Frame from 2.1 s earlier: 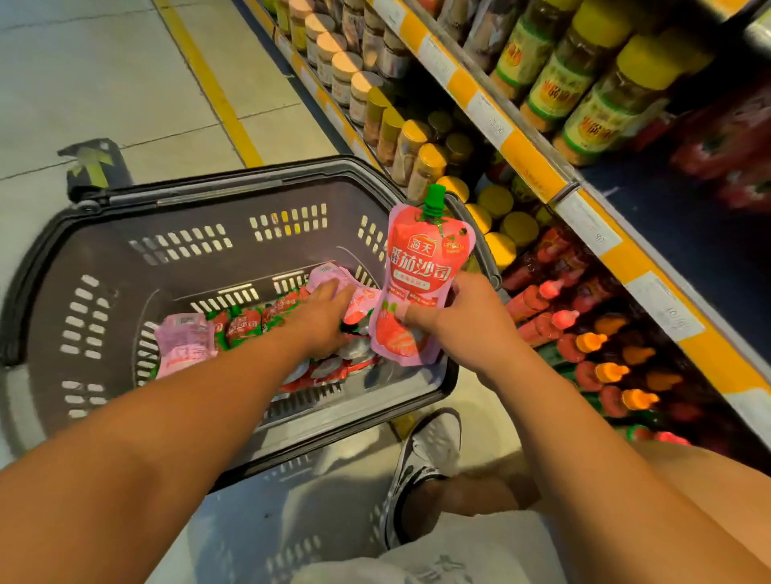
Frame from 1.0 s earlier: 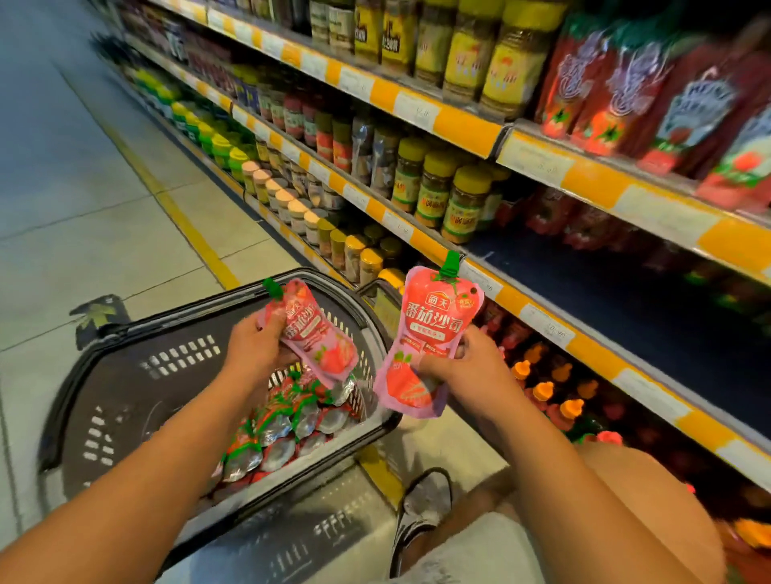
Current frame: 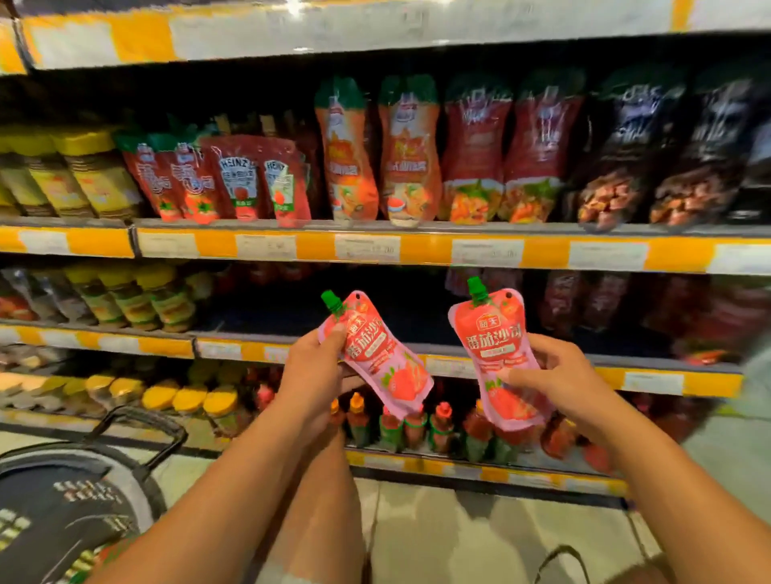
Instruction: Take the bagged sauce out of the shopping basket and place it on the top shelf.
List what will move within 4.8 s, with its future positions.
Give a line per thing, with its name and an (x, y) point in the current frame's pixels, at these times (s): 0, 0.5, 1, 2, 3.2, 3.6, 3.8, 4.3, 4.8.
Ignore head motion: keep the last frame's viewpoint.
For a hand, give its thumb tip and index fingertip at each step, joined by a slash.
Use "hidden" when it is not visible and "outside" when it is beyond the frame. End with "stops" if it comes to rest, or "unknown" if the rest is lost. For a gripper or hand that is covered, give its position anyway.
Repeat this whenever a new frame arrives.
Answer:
pink ketchup pouch: (500, 358) (523, 339) (522, 311) (515, 299) hidden hidden hidden (502, 285) (492, 290)
pink ketchup pouch: (379, 355) (454, 343) (454, 318) (453, 295) (466, 291) stops
left hand: (343, 328)/(355, 326) (437, 300)/(440, 324) (443, 278)/(444, 286) (461, 308)/(449, 291) (459, 306)/(457, 289) (460, 303)/(459, 290) (461, 302)/(457, 292) (455, 301)/(441, 292) (385, 345)/(385, 323)
right hand: (499, 379)/(494, 351) (519, 349)/(517, 340) (523, 318)/(530, 324) (531, 326)/(532, 313) unknown

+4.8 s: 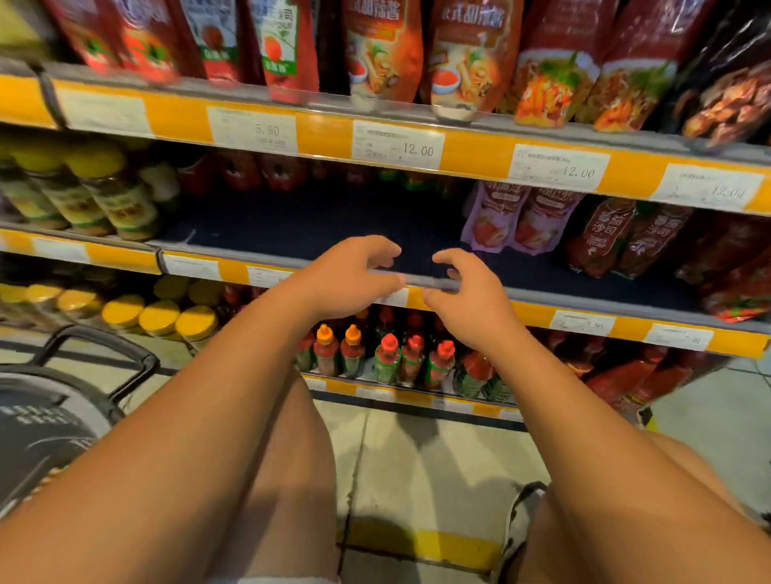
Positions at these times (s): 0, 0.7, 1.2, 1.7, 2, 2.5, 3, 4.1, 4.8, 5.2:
green and red ketchup pouch: hidden outside outside outside outside outside outside outside (0, 531) outside
left hand: (405, 277)/(402, 249) outside outside outside outside outside outside (0, 528)/(24, 550) (27, 540)/(23, 544) outside
right hand: (426, 290)/(434, 255) outside outside outside outside outside outside outside outside outside/(22, 434)

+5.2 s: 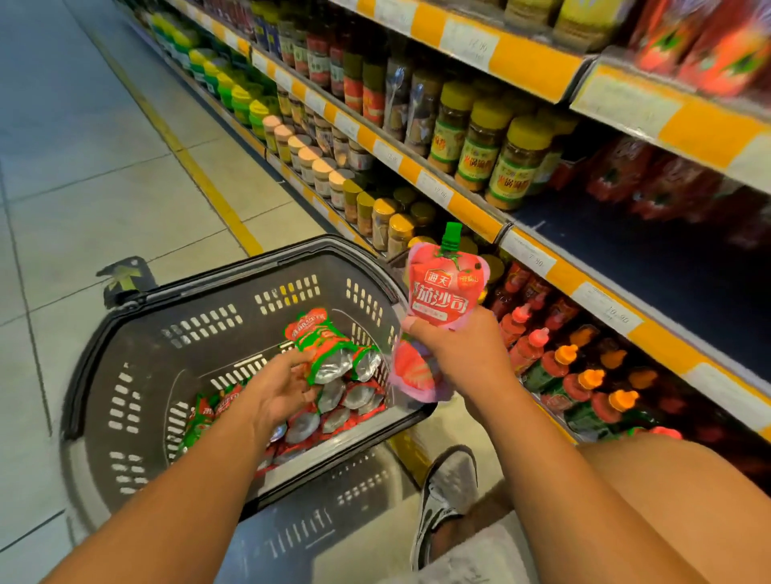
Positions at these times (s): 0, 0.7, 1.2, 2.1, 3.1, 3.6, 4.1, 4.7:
pink ketchup pouch: (436, 315) outside outside outside outside outside outside outside
green and red ketchup pouch: (320, 346) (558, 332) outside outside outside outside outside outside
left hand: (320, 357)/(326, 354) (535, 325)/(535, 312) outside outside outside outside outside outside
right hand: (405, 324)/(417, 327) (731, 372)/(701, 360) outside outside outside outside outside outside

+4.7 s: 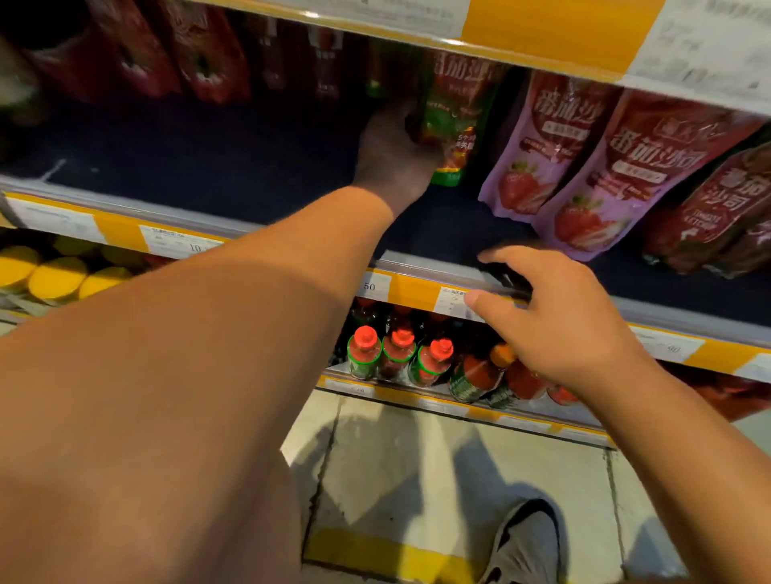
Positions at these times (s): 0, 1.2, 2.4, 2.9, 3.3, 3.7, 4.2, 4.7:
green and red ketchup pouch: (455, 114) (471, 71) (313, 71) stops
left hand: (450, 143)/(433, 109) (440, 105)/(431, 88) outside outside outside outside outside outside
right hand: (469, 294)/(479, 256) (431, 311)/(443, 234) (127, 330)/(152, 253) outside outside outside outside outside

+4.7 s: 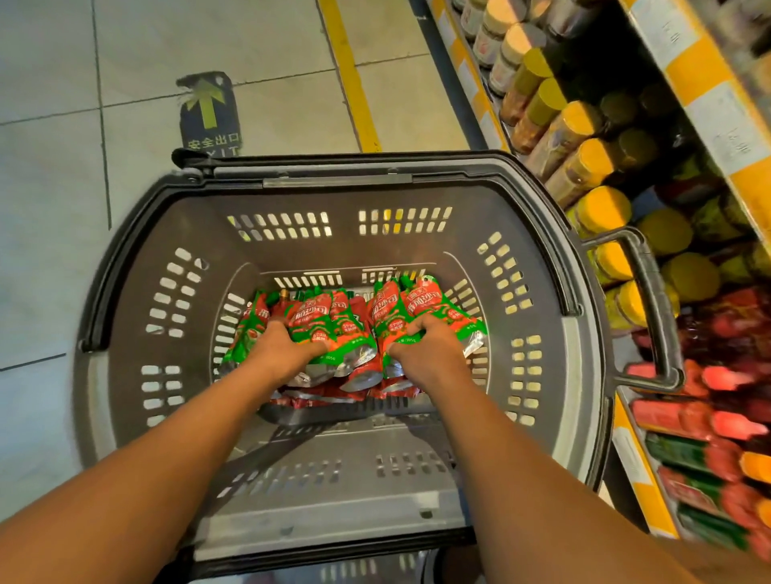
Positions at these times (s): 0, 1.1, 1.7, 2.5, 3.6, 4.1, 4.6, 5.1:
green and red ketchup pouch: (331, 332) (337, 344) (536, 407) outside outside outside outside outside
green and red ketchup pouch: (393, 325) (443, 345) (739, 410) outside outside outside outside outside
left hand: (329, 347)/(298, 335) (366, 348)/(333, 343) (579, 463)/(538, 411) outside outside outside outside outside
right hand: (388, 347)/(408, 339) (467, 366)/(469, 368) outside unknown

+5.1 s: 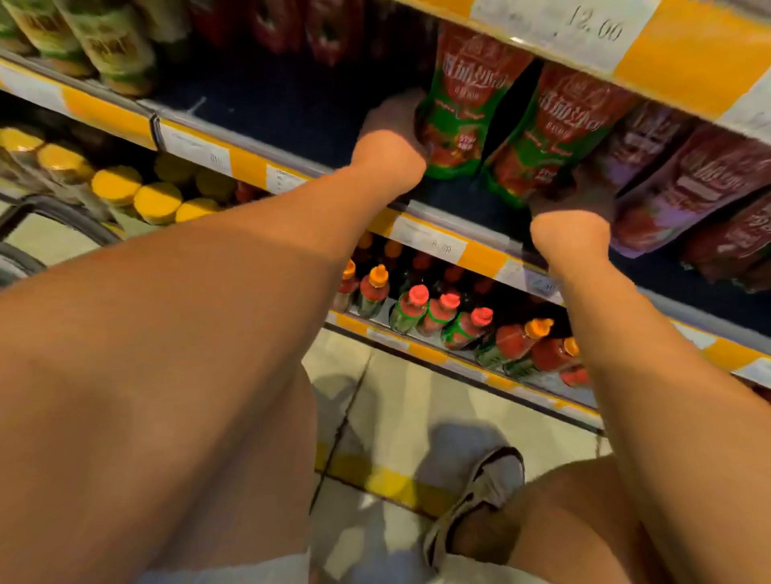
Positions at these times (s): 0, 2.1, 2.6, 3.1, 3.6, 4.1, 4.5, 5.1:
green and red ketchup pouch: (464, 106) (498, 83) (484, 97) (484, 97) hidden hidden hidden hidden
green and red ketchup pouch: (552, 135) (540, 114) (525, 132) (525, 132) hidden hidden hidden hidden
left hand: (444, 139)/(433, 113) (490, 88)/(470, 70) (370, 147)/(363, 140) outside outside outside outside outside
right hand: (539, 208)/(546, 193) (512, 175)/(530, 150) (410, 206)/(422, 176) outside outside outside (19, 384)/(38, 361) (29, 411)/(42, 385)

